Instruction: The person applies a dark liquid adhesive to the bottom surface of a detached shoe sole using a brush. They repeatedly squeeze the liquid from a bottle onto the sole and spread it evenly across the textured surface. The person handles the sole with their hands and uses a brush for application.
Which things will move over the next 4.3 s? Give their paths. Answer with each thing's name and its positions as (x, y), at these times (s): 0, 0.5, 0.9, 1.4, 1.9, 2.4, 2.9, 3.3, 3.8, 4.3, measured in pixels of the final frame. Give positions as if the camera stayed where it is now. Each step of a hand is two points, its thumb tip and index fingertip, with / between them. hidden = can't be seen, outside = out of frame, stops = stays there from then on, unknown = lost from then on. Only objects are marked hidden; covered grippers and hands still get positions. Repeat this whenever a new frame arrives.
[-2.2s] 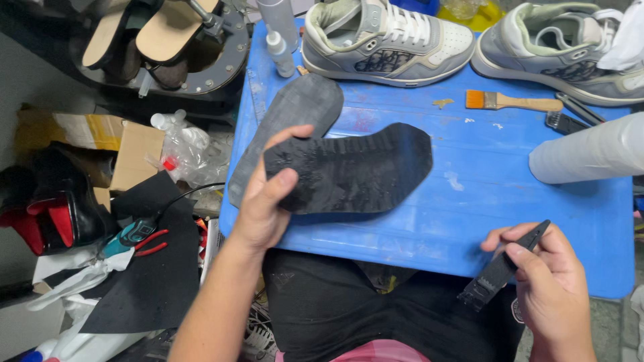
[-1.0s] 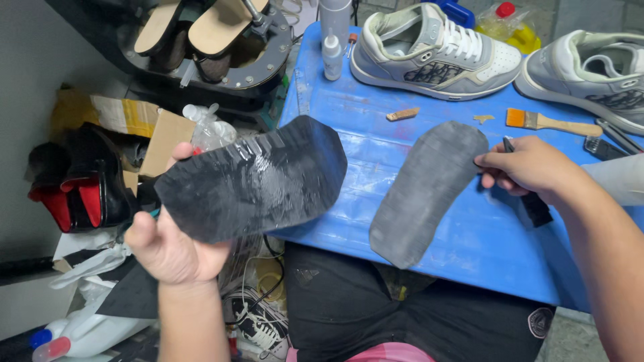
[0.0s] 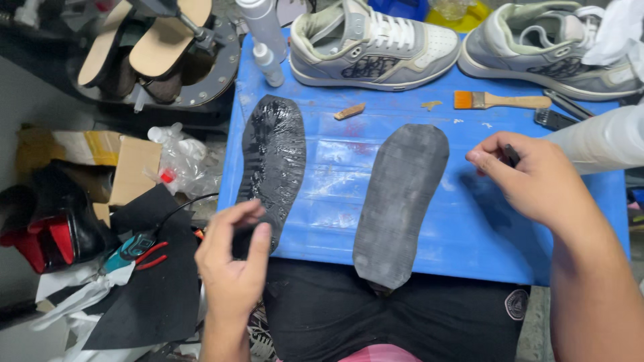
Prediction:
gray rubber sole sheet: (399, 205) (394, 207) (399, 209) (396, 194) (398, 196) (406, 204) (431, 188) (427, 178) (419, 159) (419, 171)
black brush: (515, 159) (509, 167) (503, 175) (496, 184) (455, 185) (486, 195) (500, 188) (511, 182) (510, 168) hidden
left hand: (265, 220)/(252, 199) (423, 177)/(394, 117) (424, 159)/(416, 139) (413, 149)/(409, 124) (399, 116)/(384, 99) (460, 203)/(439, 174) (443, 214)/(437, 195) (432, 202)/(414, 173) (403, 175)/(369, 143) (403, 188)/(388, 151)
right hand: (475, 158)/(477, 163) outside (514, 358)/(519, 343) (458, 149)/(451, 141) (438, 144)/(432, 153) (463, 160)/(455, 160) (474, 198)/(473, 177) (488, 188)/(492, 175) (480, 178)/(489, 169) (461, 192)/(477, 167)

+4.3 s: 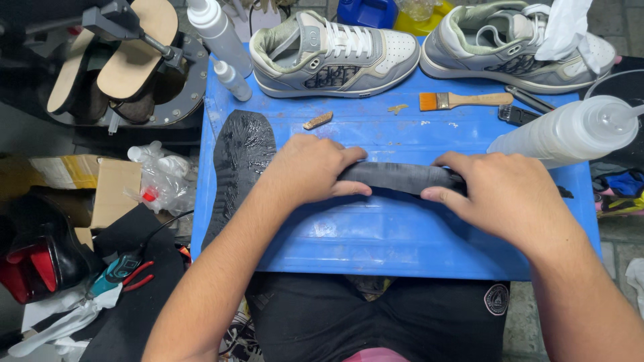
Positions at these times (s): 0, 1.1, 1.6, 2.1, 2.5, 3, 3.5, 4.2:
gray rubber sole sheet: (387, 177) (348, 191) (373, 215) (371, 213) (366, 220) (377, 213) (385, 206) (386, 205)
black brush: hidden (477, 186) (475, 240) (479, 228) (490, 204) (504, 197) (486, 166) (494, 179)
large white squeeze bottle: (565, 134) (565, 134) (565, 134) (565, 134) (570, 137) (556, 128) (515, 106) (482, 131)
left hand: (369, 197)/(354, 160) (335, 200)/(322, 173) (376, 206)/(329, 158) (394, 186)/(380, 127) (386, 193)/(367, 133) (380, 155)/(377, 141) (379, 124)/(368, 127) (360, 241)/(338, 203)
right hand: (425, 196)/(440, 170) (452, 177)/(441, 161) (464, 198)/(438, 176) (538, 179)/(470, 145) (593, 182)/(485, 118) (620, 139)/(559, 120) (571, 111)/(519, 114) (496, 123)/(471, 117)

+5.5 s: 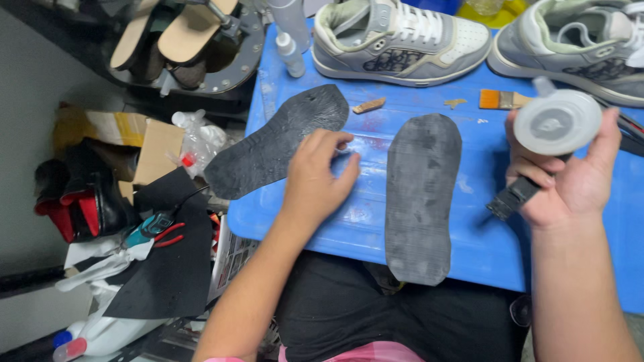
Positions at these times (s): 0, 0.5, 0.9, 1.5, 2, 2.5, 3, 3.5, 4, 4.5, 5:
black brush: (523, 189) (560, 174) (559, 143) (530, 132) (582, 115) hidden hidden hidden hidden (527, 225) (527, 234)
large white squeeze bottle: (558, 123) (622, 99) (627, 64) (569, 66) (573, 65) (596, 88) (570, 128) (546, 180) (532, 211) (564, 157) (567, 153)
left hand: (359, 158)/(350, 136) (435, 151)/(440, 132) (403, 107)/(430, 123) (400, 114)/(424, 128) (401, 117)/(425, 130) (401, 118)/(423, 131) (399, 118)/(421, 131) (399, 118)/(421, 130) (395, 107)/(423, 127) (398, 111)/(423, 126) (410, 123)/(428, 125)
right hand: (622, 108)/(541, 116) outside/(591, 99) (602, 88)/(575, 66) (523, 94)/(548, 57) (528, 92)/(556, 52) (545, 116)/(590, 68) (517, 156)/(563, 106) (497, 206)/(537, 156) (490, 234)/(522, 183) (569, 167)/(540, 160) (609, 161)/(541, 145)

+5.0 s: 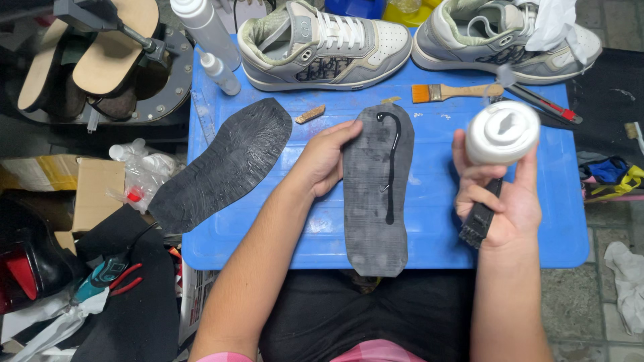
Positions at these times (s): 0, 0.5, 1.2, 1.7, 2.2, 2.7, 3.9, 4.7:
black brush: (482, 213) (498, 209) (436, 70) (401, 78) (412, 73) (422, 92) (436, 128) (431, 148)
large white squeeze bottle: (501, 135) (552, 115) stops
left hand: (360, 125)/(378, 124) (365, 150)/(377, 127) (367, 150)/(372, 126) (366, 150)/(373, 127) (365, 150)/(372, 128) (366, 151)/(372, 128) (360, 145)/(364, 123) (355, 142)/(360, 118)
right hand: (538, 136)/(479, 130) (571, 141)/(493, 137) (440, 73)/(439, 58) (396, 85)/(403, 64) (402, 84)/(412, 65) (421, 92)/(435, 79) (428, 124)/(445, 125) (425, 143)/(436, 147)

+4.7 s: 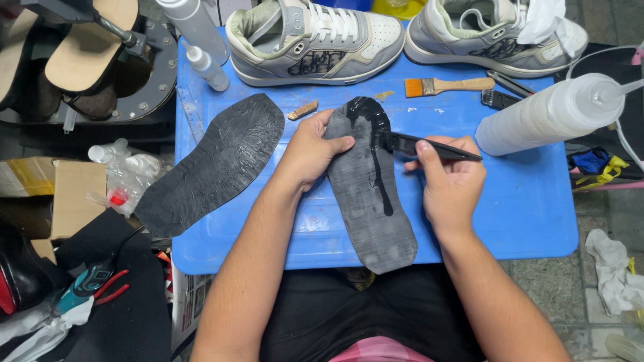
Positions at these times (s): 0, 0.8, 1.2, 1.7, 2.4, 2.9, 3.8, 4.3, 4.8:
gray rubber sole sheet: (366, 186) (366, 184) (367, 185) (367, 181) (365, 180) (365, 172) (364, 160) stops
black brush: (431, 148) (440, 160) (444, 175) (445, 188) (460, 184) (471, 190) (454, 190) (469, 203) (451, 190)
left hand: (354, 141)/(358, 116) (353, 139)/(356, 115) (352, 140)/(355, 115) (351, 138)/(354, 113) (350, 136)/(352, 115) (346, 131)/(348, 106) (339, 123)/(337, 99) stops
right hand: (425, 143)/(435, 147) (431, 157)/(442, 161) (432, 172)/(442, 176) (438, 187)/(449, 190) (449, 185)/(462, 188) (461, 188)/(474, 194) (447, 190)/(450, 191) (466, 200)/(470, 204) (448, 190)/(454, 192)

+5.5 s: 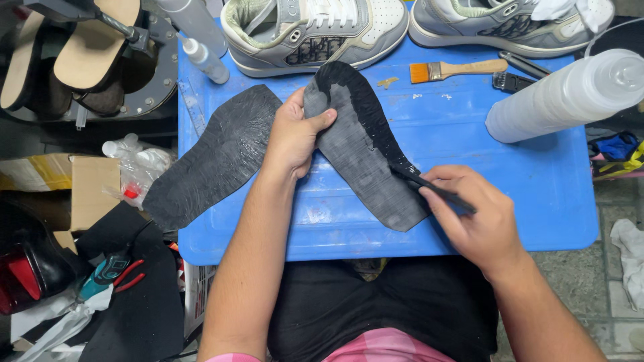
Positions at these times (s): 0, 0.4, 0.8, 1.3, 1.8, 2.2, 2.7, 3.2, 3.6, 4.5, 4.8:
gray rubber sole sheet: (362, 149) (363, 147) (362, 148) (364, 150) (365, 148) (363, 147) (368, 146) (369, 144) (377, 175) (388, 192) (388, 192)
black brush: (433, 188) (451, 190) (447, 176) (476, 193) (446, 182) (495, 191) (462, 189) (412, 200) (435, 203) (449, 213) (447, 206)
left hand: (336, 111)/(335, 86) (336, 110)/(334, 85) (337, 110)/(335, 84) (337, 112)/(335, 85) (338, 111)/(335, 85) (336, 109)/(335, 83) (339, 107)/(337, 83) (338, 110)/(334, 85) (319, 173)/(302, 185) (332, 242)/(313, 171) (332, 238)/(315, 156)
right hand: (426, 192)/(435, 186) (444, 192)/(450, 189) (454, 173)/(458, 173) (466, 186)/(472, 191) (452, 179)/(457, 182) (487, 188)/(492, 191) (467, 184)/(471, 184) (409, 197)/(419, 193) (432, 201)/(442, 195) (441, 218)/(447, 201) (437, 209)/(440, 194)

